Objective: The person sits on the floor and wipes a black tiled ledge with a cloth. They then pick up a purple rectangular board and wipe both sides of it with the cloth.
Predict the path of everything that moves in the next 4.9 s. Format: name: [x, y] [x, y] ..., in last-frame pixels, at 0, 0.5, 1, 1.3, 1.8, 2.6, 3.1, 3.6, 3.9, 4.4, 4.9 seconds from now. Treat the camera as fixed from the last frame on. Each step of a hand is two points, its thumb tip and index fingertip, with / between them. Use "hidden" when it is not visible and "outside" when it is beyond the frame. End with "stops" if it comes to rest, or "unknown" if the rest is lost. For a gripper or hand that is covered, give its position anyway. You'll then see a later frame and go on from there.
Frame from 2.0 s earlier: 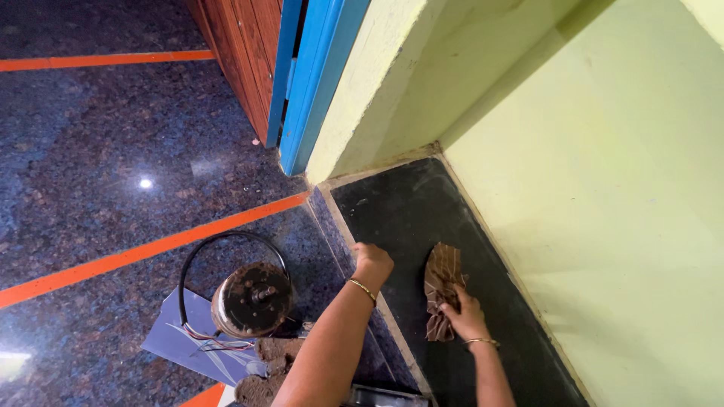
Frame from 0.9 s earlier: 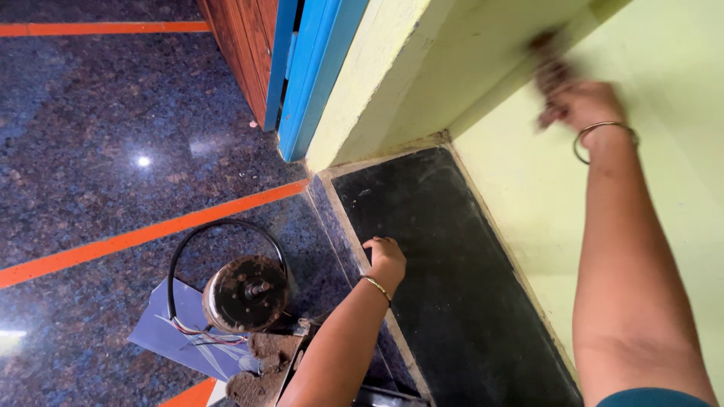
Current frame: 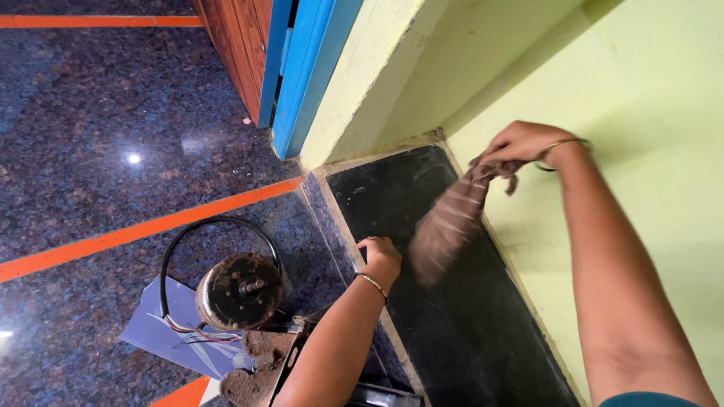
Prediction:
brown striped cloth: [455, 217] [649, 32] outside [672, 225] [462, 258] outside [538, 396] outside outside outside outside
left hand: [387, 269]/[384, 252] [387, 274]/[379, 248] [375, 289]/[374, 263] [385, 302]/[384, 284] [419, 319]/[417, 309] [414, 328]/[418, 324] [410, 337]/[416, 330] [423, 337]/[427, 336] [442, 369]/[446, 365] outside outside
right hand: [486, 156]/[487, 162] [657, 62]/[677, 35] outside outside [541, 301]/[550, 291] outside outside outside outside outside outside

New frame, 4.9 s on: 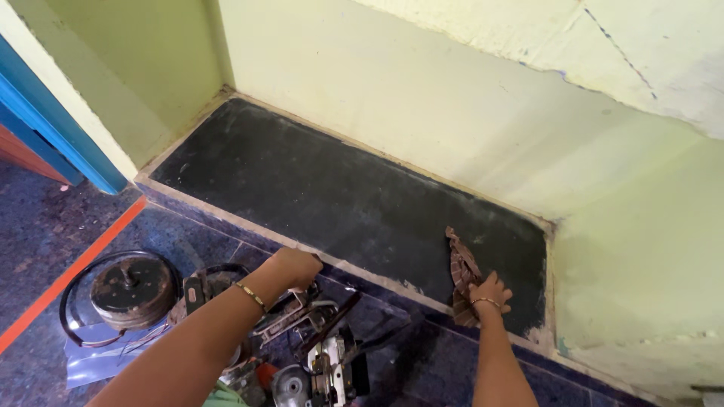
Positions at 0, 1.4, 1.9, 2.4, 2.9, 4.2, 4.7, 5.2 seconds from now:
brown striped cloth: [464, 277] [463, 267] [357, 258] [465, 295] [438, 271] [532, 291] [498, 345] [464, 275]
left hand: [304, 281]/[312, 273] [276, 259]/[286, 253] [277, 257]/[285, 253] [287, 259]/[293, 252] [300, 278]/[306, 274] [309, 282]/[314, 278] [302, 270]/[308, 267] [322, 273]/[324, 265]
right hand: [471, 285]/[489, 272] [460, 246]/[481, 246] [358, 271]/[346, 270] [474, 290]/[463, 287] [459, 261]/[463, 244] [518, 309]/[537, 306] [510, 347]/[519, 352] [476, 278]/[481, 269]

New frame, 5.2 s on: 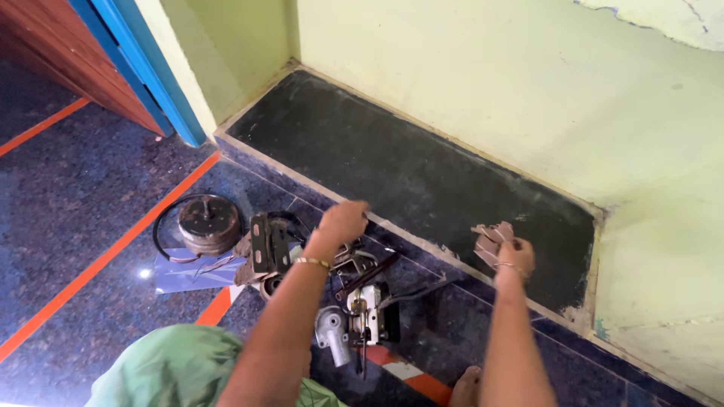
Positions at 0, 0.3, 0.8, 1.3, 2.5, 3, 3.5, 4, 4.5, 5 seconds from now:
brown striped cloth: [493, 242] [465, 265] [453, 241] [394, 318] [366, 333] [379, 334] [389, 319] [392, 318] [395, 315] [399, 320]
purple board with tulip print: [198, 271] [198, 271] [198, 271] [198, 271] [198, 271] [198, 271] [198, 271] [198, 271] [198, 271] [218, 264]
silver metal gear housing: [331, 333] [331, 333] [331, 333] [331, 333] [320, 278] [318, 280] [320, 279] [308, 295] stops
white metal mechanism with lever: [366, 313] [366, 313] [366, 313] [366, 313] [357, 287] [359, 289] [360, 282] [363, 286] [370, 283] [374, 285]
left hand: [362, 220]/[365, 214] [367, 231]/[369, 227] [321, 181]/[322, 172] [322, 295]/[323, 280] [324, 302]/[336, 273] [325, 294]/[327, 269] [327, 284]/[330, 259] [285, 221]/[284, 223] [169, 281]/[164, 285] [192, 275]/[187, 282]
right hand: [505, 244]/[511, 238] [478, 265]/[481, 262] [463, 223]/[469, 236] [381, 300]/[385, 297] [358, 310]/[371, 294] [369, 325]/[380, 309] [380, 310]/[387, 304] [383, 304]/[384, 293] [391, 304]/[391, 292] [398, 307]/[398, 299]

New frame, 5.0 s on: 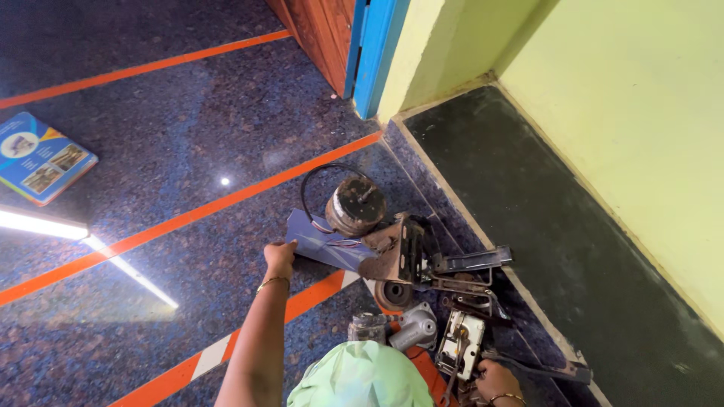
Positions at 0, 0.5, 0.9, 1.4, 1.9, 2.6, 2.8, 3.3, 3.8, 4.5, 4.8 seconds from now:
brown striped cloth: [471, 393] [472, 396] [447, 378] [379, 274] [414, 298] outside outside [643, 336] [713, 341] outside outside
purple board with tulip print: [328, 246] [322, 234] [310, 231] [290, 250] [259, 160] [649, 328] outside [665, 397] outside outside outside
white metal mechanism with lever: [460, 344] [460, 341] [458, 363] stops
rusty slotted metal bracket: [396, 251] [396, 251] [396, 251] [372, 247] [379, 270] stops
left hand: [295, 239]/[286, 242] [286, 225]/[286, 224] [271, 218]/[270, 219] [224, 230]/[223, 232] [158, 124]/[152, 134] [658, 173]/[644, 172] outside [624, 286]/[650, 312] [629, 299]/[659, 312] [638, 277]/[678, 284] [629, 287]/[669, 303]
right hand: [476, 381]/[477, 370] [473, 377]/[477, 364] [428, 345]/[442, 342] [395, 269]/[381, 250] [427, 282]/[431, 267] [648, 294]/[699, 278] outside [628, 347]/[646, 331] [679, 345]/[718, 327] [710, 368]/outside [723, 365]/outside

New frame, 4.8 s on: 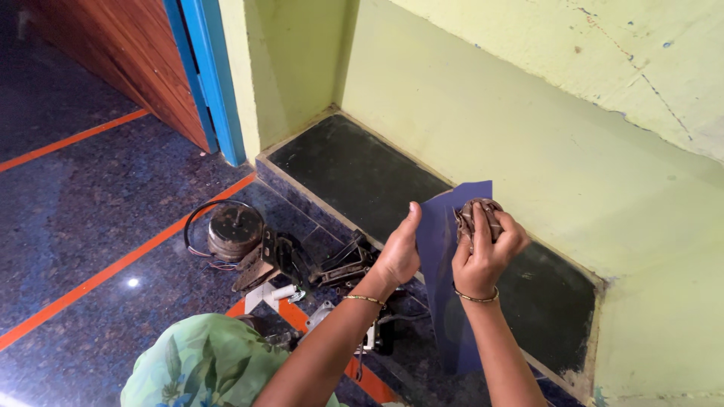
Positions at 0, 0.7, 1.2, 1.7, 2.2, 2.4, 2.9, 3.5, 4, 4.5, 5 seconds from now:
brown striped cloth: [477, 218] [424, 240] [476, 228] [481, 231] [491, 210] [523, 209] [405, 263] [535, 220] [473, 225] [440, 240] [563, 219]
purple board with tulip print: [455, 274] [447, 236] [424, 209] [461, 240] [438, 234] [448, 224] [453, 215] [459, 256] [454, 252] [459, 249] [466, 264]
left hand: [413, 202]/[447, 206] [370, 177]/[403, 169] [329, 172]/[364, 157] [428, 220]/[419, 170] [422, 229]/[419, 219] [422, 222]/[421, 210] [418, 207]/[416, 207] [435, 256]/[433, 232] [430, 254]/[431, 229] [428, 253]/[433, 228] [440, 265]/[444, 241]
right hand: [466, 226]/[477, 205] [424, 254]/[422, 233] [478, 235]/[480, 215] [485, 242]/[478, 221] [493, 217]/[486, 202] [519, 221]/[517, 200] [402, 265]/[397, 253] [529, 221]/[536, 204] [475, 232]/[466, 215] [442, 249]/[435, 229] [552, 225]/[566, 210]

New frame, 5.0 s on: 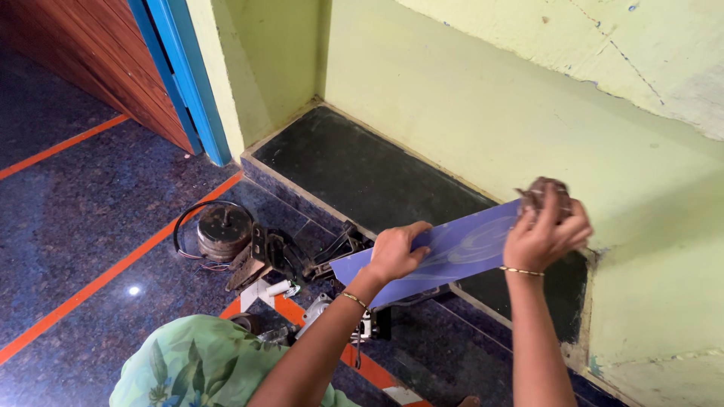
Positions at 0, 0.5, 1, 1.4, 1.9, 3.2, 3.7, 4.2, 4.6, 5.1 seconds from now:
brown striped cloth: [545, 198] [504, 207] [435, 233] [521, 219] [484, 208] [366, 285] [418, 242] [428, 238] [411, 250] [483, 225]
purple board with tulip print: [452, 249] [437, 222] [436, 218] [435, 243] [445, 240] [372, 178] [416, 201] [421, 209] [413, 226] [421, 245]
left hand: [427, 252]/[429, 228] [410, 228]/[409, 206] [407, 227]/[406, 206] [415, 242]/[418, 221] [421, 241]/[423, 219] [348, 188]/[356, 198] [388, 203]/[383, 201] [393, 208]/[389, 208] [396, 218]/[389, 213] [407, 239]/[402, 228]
right hand: [536, 204]/[548, 189] [497, 209]/[512, 192] [443, 240]/[432, 221] [515, 222]/[528, 200] [481, 212]/[488, 191] [372, 297]/[356, 286] [426, 243]/[412, 233] [432, 250]/[422, 228] [417, 256]/[410, 243] [477, 228]/[484, 211]

